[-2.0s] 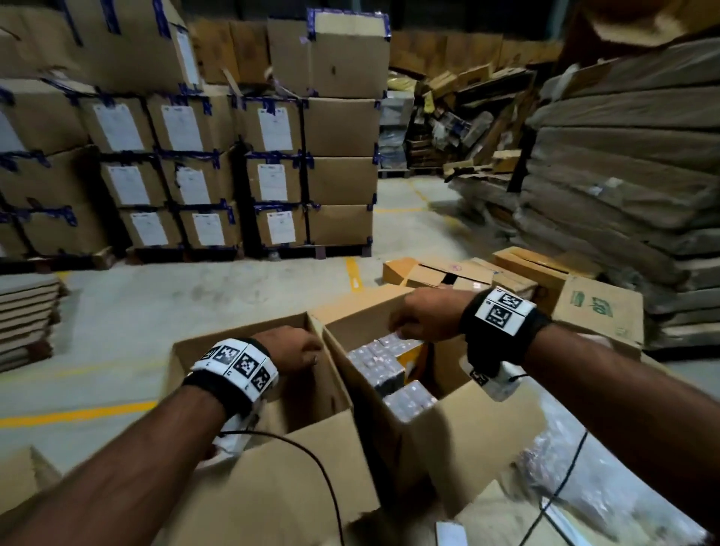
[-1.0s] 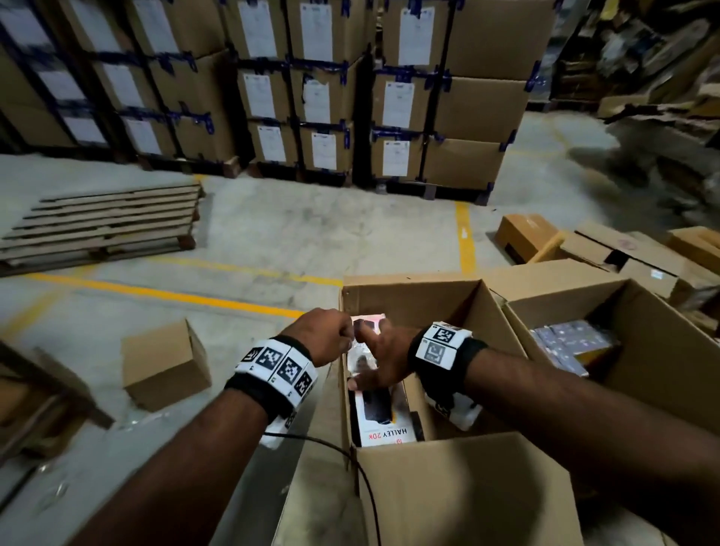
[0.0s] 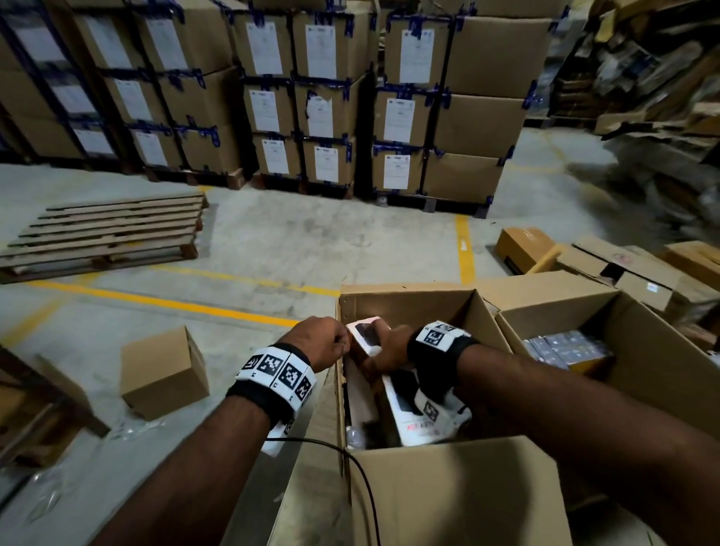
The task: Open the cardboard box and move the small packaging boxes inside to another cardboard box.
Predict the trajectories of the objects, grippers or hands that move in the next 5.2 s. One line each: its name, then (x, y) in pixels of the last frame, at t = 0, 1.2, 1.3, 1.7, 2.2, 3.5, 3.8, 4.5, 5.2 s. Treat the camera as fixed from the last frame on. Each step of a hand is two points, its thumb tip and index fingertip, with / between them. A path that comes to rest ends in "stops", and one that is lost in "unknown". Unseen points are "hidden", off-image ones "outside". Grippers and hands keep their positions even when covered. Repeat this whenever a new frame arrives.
small Halley product box: (369, 340) (422, 346) (422, 345) (438, 341) hidden (411, 369) stops
small Halley product box: (414, 405) (481, 403) (480, 404) (474, 407) hidden (430, 427) stops
long white box with blue logo: hidden (390, 386) (390, 386) (390, 386) (383, 390) (356, 298) (347, 295) (345, 296) (344, 256)
long white box: hidden (359, 395) (359, 395) (359, 395) (359, 395) (359, 395) (361, 395) (368, 393) (400, 363)
left hand: (340, 344)/(343, 353) (340, 345)/(340, 353) (339, 345)/(340, 354) (339, 344)/(342, 356) (336, 346)/(343, 355) (358, 297)/(343, 308) (339, 296)/(348, 304) (341, 295)/(342, 303) (343, 254)/(323, 273)
right hand: (363, 369)/(374, 330) (435, 354)/(440, 342) (437, 359)/(433, 349) (438, 375)/(438, 356) (360, 368)/(369, 355) (409, 349)/(408, 351) unknown

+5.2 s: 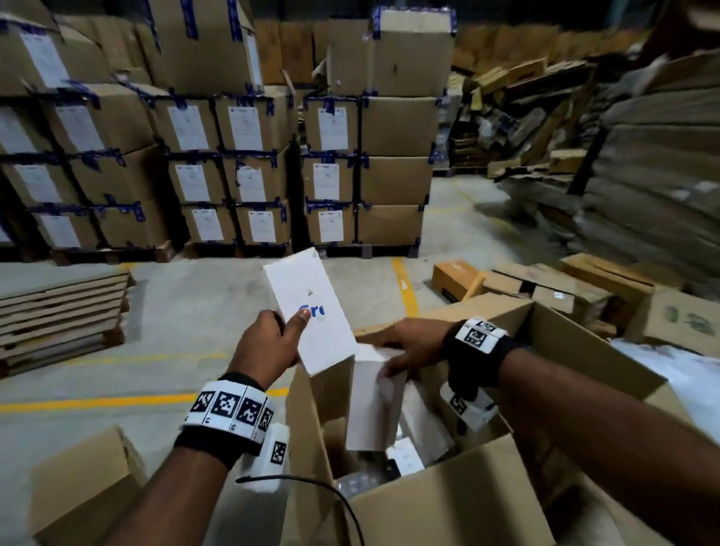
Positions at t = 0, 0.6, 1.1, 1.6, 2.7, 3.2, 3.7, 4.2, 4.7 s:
long white box with blue logo: (309, 311) (486, 289) (518, 335) (511, 336) (546, 333) (587, 314) (614, 335) (584, 371) (569, 401)
long white box: (375, 397) (603, 316) (606, 380) (593, 398) (630, 395) (630, 395) (630, 395) hidden hidden
left hand: (306, 309)/(288, 330) (469, 284)/(442, 303) (501, 329)/(485, 353) (500, 332)/(482, 350) (535, 327)/(517, 341) (611, 323)/(551, 305) (630, 353)/(595, 340) (581, 433)/(536, 402) (577, 440)/(531, 410)
right hand: (382, 369)/(381, 348) (598, 287)/(592, 275) (565, 362)/(547, 348) (541, 375)/(521, 367) (528, 288)/(509, 275) (578, 275)/(561, 262) (626, 307)/(589, 281) (571, 351)/(545, 334) (536, 379)/(519, 365)

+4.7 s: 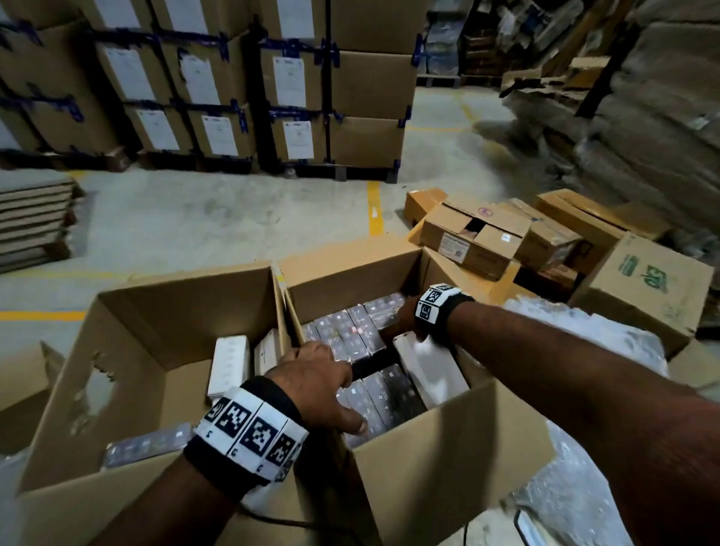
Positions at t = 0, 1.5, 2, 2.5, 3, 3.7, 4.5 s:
open cardboard box with torn side: (174, 400) (174, 400) (176, 424) (186, 421) (198, 414) (203, 417) (155, 402)
long white box: (267, 352) (267, 352) (267, 352) (267, 352) (267, 352) (247, 417) (338, 294)
left hand: (367, 431)/(349, 384) (386, 463)/(363, 436) (281, 413)/(289, 397) (35, 395)/(57, 370) (86, 359)/(91, 331) (81, 357)/(91, 329) (221, 360)/(233, 333)
right hand: (400, 340)/(394, 321) (505, 367)/(490, 349) (314, 334)/(307, 322) (124, 372)/(145, 359) (251, 353)/(257, 340) (220, 402)/(252, 378) (344, 281)/(377, 248)

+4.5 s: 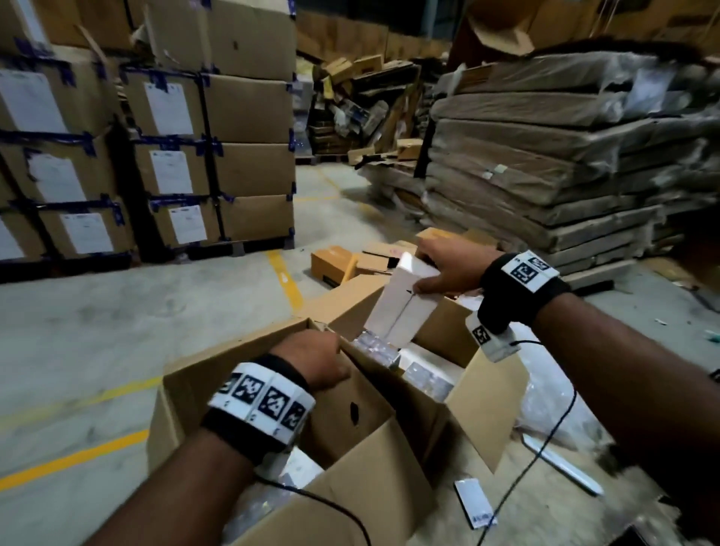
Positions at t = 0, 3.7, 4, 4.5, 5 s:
long white box: (402, 301) (435, 361) (428, 322) (420, 314) (434, 324)
left hand: (350, 365)/(336, 353) (370, 364)/(370, 348) (370, 366)/(365, 354) (367, 372)/(362, 364) (366, 370)/(360, 364)
right hand: (412, 286)/(421, 263) (402, 314)/(398, 294) (401, 300)/(414, 277) (411, 272)/(434, 280) (440, 296)/(453, 283)

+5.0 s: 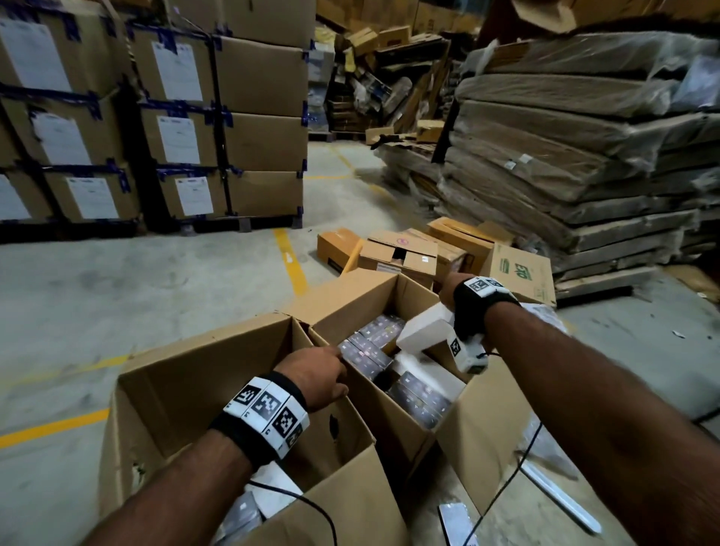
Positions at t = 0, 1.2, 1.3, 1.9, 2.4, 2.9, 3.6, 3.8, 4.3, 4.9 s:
open cardboard box with torn side: (248, 439) (248, 439) (248, 439) (248, 439) (248, 439) (256, 463) (265, 473) (254, 480) (252, 478) (250, 470)
small Halley product box: hidden hidden hidden hidden hidden hidden (216, 456) (235, 449) (211, 440) (178, 404)
long white box: (433, 333) (419, 352) (419, 353) (422, 364) (425, 372) (419, 364) stops
left hand: (348, 385)/(343, 376) (346, 387)/(344, 377) (348, 387)/(344, 378) (348, 384)/(345, 377) (349, 383)/(347, 376) (321, 395)/(328, 367) (124, 470)/(123, 425) (124, 466)/(135, 415) (127, 474)/(144, 463) (163, 395)/(147, 377)
right hand: (442, 303)/(459, 289) (433, 348)/(429, 315) (418, 341)/(413, 307) unknown

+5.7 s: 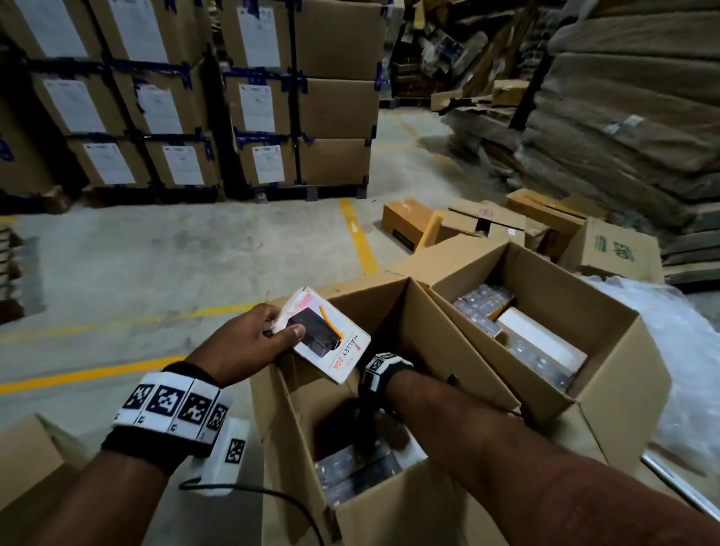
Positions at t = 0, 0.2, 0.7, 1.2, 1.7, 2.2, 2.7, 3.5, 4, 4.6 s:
open cardboard box with torn side: (377, 422) (377, 422) (377, 422) (377, 422) (377, 422) (377, 422) (377, 422) (377, 422) (377, 422) (401, 421)
small Halley product box: (322, 333) (319, 332) (320, 327) (401, 251) (501, 253) (493, 261) (521, 258) (514, 280) (515, 292) hidden
small Halley product box: (407, 448) (410, 439) (391, 395) (527, 264) (576, 327) (561, 334) (605, 332) (605, 332) (605, 332) hidden
left hand: (302, 328)/(289, 321) (304, 327)/(283, 321) (306, 323)/(286, 325) (387, 241)/(354, 266) (488, 244)/(449, 257) (480, 253)/(443, 261) (503, 251)/(469, 269) (488, 327)/(480, 321) (491, 332)/(480, 317) (328, 354)/(318, 343)
right hand: (362, 397)/(370, 377) (366, 416)/(370, 365) (375, 382)/(375, 357) (513, 244)/(505, 220) (563, 303)/(538, 288) (544, 326)/(527, 319) (514, 284)/(499, 209) (503, 282)/(501, 253) (512, 277)/(504, 270) (389, 331)/(374, 323)

